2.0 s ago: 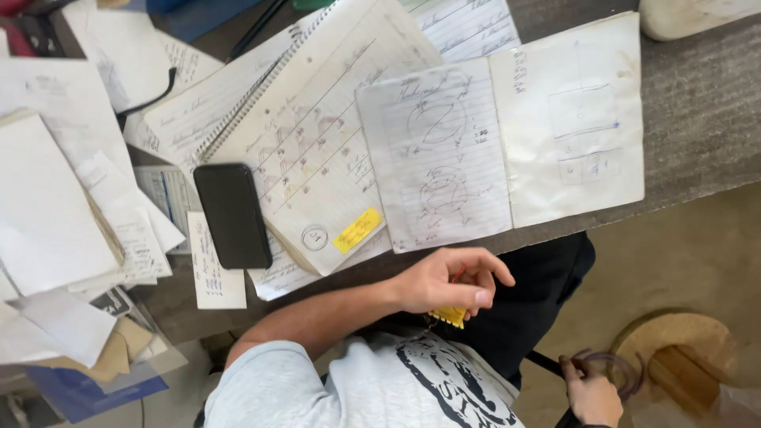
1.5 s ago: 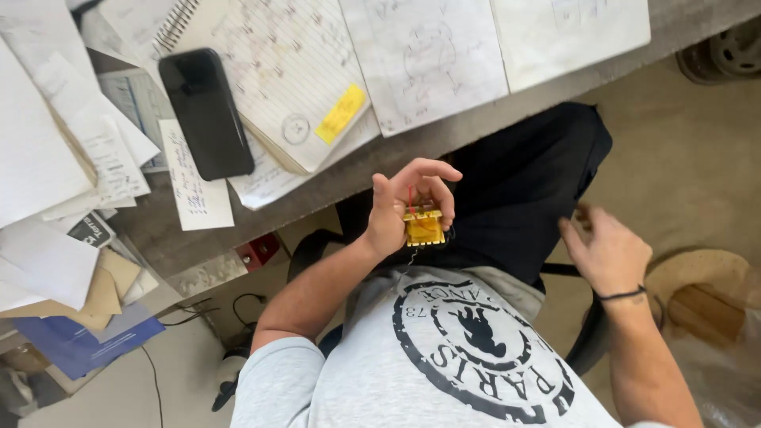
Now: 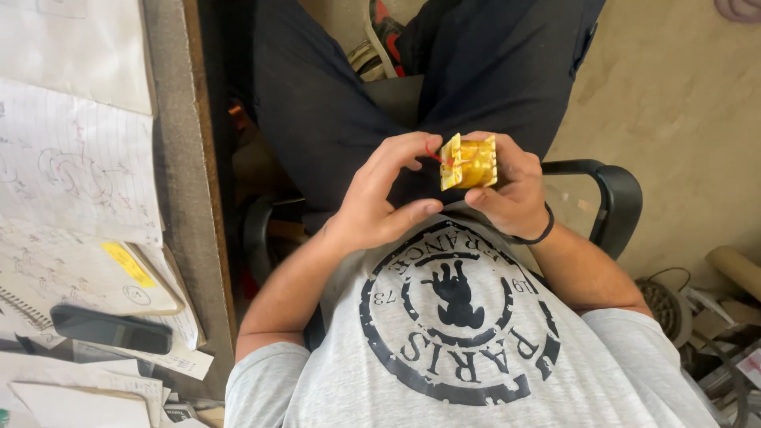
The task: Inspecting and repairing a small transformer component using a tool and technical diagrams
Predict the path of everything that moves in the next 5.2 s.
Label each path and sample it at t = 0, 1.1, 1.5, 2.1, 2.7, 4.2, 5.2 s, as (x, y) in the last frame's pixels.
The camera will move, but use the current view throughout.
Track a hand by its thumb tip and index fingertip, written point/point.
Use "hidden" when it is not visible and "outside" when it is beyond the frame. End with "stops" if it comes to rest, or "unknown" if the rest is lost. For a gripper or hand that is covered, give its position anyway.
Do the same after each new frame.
small yellow transformer with wire leads: (467, 163) (401, 189) (389, 177) (381, 173) (379, 167) (373, 194) (376, 192)
left hand: (441, 204)/(439, 143) (398, 205)/(401, 175) (388, 196)/(383, 166) (374, 183)/(372, 167) (366, 175)/(366, 162) (349, 203)/(365, 202) (359, 216)/(366, 193)
right hand: (461, 192)/(465, 141) (417, 190)/(418, 186) (403, 187)/(403, 188) (400, 176)/(400, 175) (404, 172)/(401, 169) (399, 199)/(401, 197) (399, 199)/(405, 197)

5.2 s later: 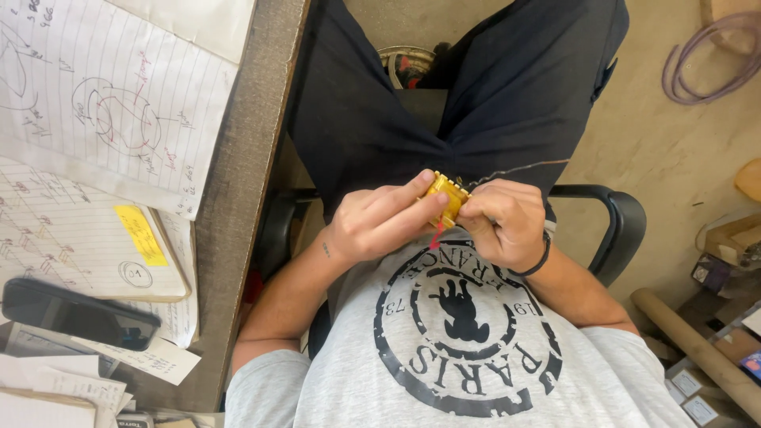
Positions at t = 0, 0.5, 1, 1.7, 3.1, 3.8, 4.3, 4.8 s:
small yellow transformer with wire leads: (446, 200) (434, 214) (428, 232) (445, 286) (438, 290) (437, 291) (438, 289) (428, 267)
left hand: (436, 220)/(443, 199) (436, 203)/(435, 196) (448, 198)/(435, 224) (463, 268)/(439, 276) (454, 277)/(441, 278) (449, 275)/(439, 278) (447, 269)/(441, 276) (442, 223)/(428, 262)
right hand: (461, 209)/(464, 208) (451, 236)/(448, 200) (439, 239)/(441, 229) (459, 296)/(454, 294) (457, 296)/(449, 297) (457, 300)/(449, 297) (453, 298)/(448, 295) (446, 277)/(438, 260)

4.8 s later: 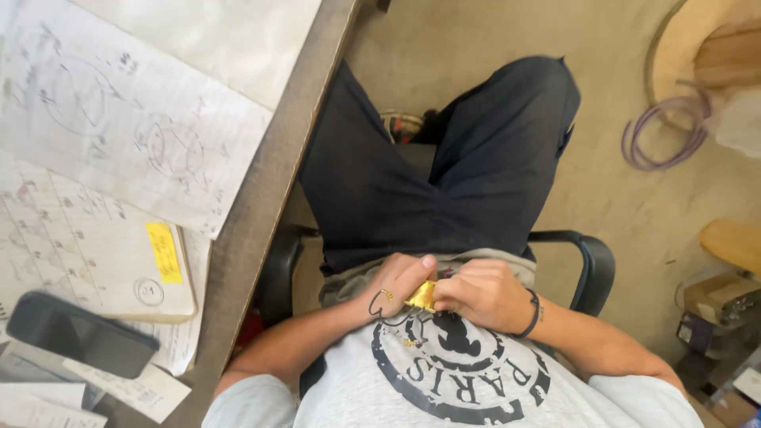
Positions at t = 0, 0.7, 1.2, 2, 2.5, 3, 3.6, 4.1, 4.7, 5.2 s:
small yellow transformer with wire leads: (422, 295) (398, 272) (352, 250) (331, 292) (374, 261) (427, 248) (430, 237) stops
left hand: (434, 253)/(421, 292) (390, 229)/(410, 266) (355, 273)/(328, 229) (380, 301)/(316, 257) (409, 252)/(369, 238) (449, 237)/(424, 234) (453, 229)/(430, 221) (435, 227)/(433, 222) (438, 221)/(435, 218) (444, 225)/(436, 223)
right hand: (439, 302)/(431, 288) (411, 277)/(411, 266) (380, 267)/(362, 222) (348, 288)/(352, 290) (410, 249)/(391, 253) (458, 254)/(442, 244) (451, 235)/(453, 231) (446, 230)/(438, 223) (444, 221)/(434, 220) (445, 225)/(437, 228)

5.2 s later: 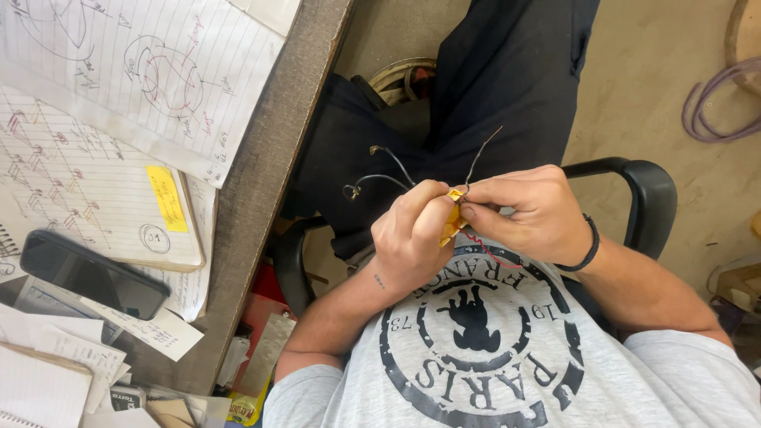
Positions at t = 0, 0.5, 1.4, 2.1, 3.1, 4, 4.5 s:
small yellow transformer with wire leads: (452, 216) (432, 223) (417, 187) (416, 190) (432, 211) (453, 288) (450, 305)
left hand: (463, 201)/(454, 199) (471, 227)/(432, 203) (385, 187)/(422, 165) (383, 188)/(423, 178) (376, 201)/(452, 195) (469, 324)/(463, 275) (468, 332)/(452, 291)
right hand: (464, 201)/(455, 204) (465, 209)/(449, 210) (442, 189)/(434, 163) (440, 192)/(435, 169) (468, 216)/(455, 199) (485, 333)/(485, 294) (462, 307)/(462, 298)

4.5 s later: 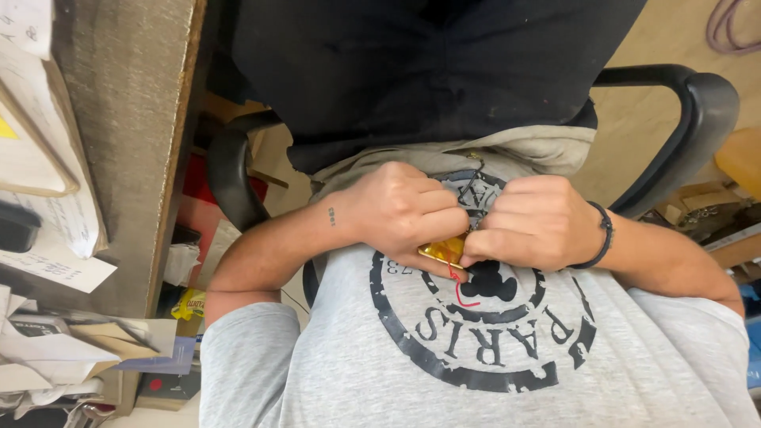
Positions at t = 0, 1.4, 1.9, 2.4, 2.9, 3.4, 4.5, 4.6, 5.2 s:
small yellow transformer with wire leads: (445, 250) (451, 252) (453, 252) (454, 251) (452, 251) (452, 252) (428, 220) (421, 219) (401, 213)
left hand: (464, 283)/(449, 230) (467, 264)/(450, 224) (464, 248)/(445, 223) (458, 232)/(447, 222) (452, 227)/(443, 221) (465, 261)/(445, 225) (446, 268)/(404, 224) (439, 269)/(397, 227) (429, 256)/(387, 230)
right hand: (464, 257)/(462, 242) (460, 260)/(473, 255) (469, 256)/(473, 253) (468, 250)/(474, 252) (468, 253)/(470, 250) (466, 250)/(472, 252) (455, 202)/(468, 190) (449, 203)/(462, 186) (429, 196)/(439, 168)

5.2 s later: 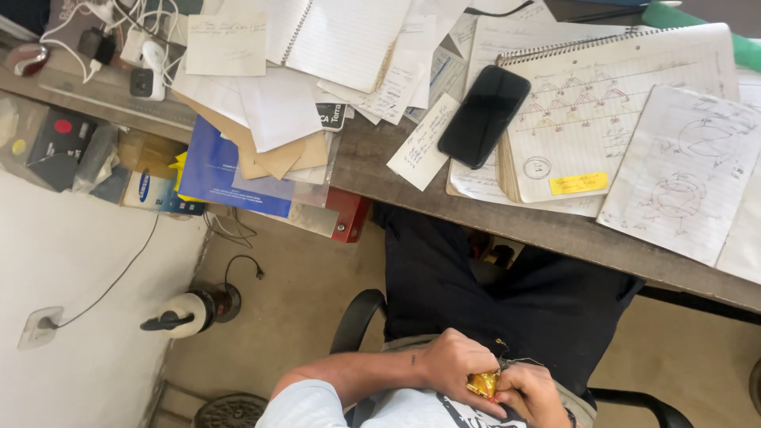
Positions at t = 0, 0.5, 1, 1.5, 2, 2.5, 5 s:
small yellow transformer with wire leads: (483, 383) (481, 380) (502, 382) (529, 392) (567, 396) (548, 397) outside
left hand: (505, 418)/(480, 379) (503, 416)/(477, 372) (513, 421)/(506, 377) (526, 425)/(528, 380) (559, 419)/(577, 386) (536, 407)/(569, 400) outside
right hand: (499, 398)/(504, 395) (496, 396)/(495, 393) (510, 401)/(507, 400) (535, 417)/(525, 410) (571, 409)/(584, 400) (564, 401)/(555, 387) outside

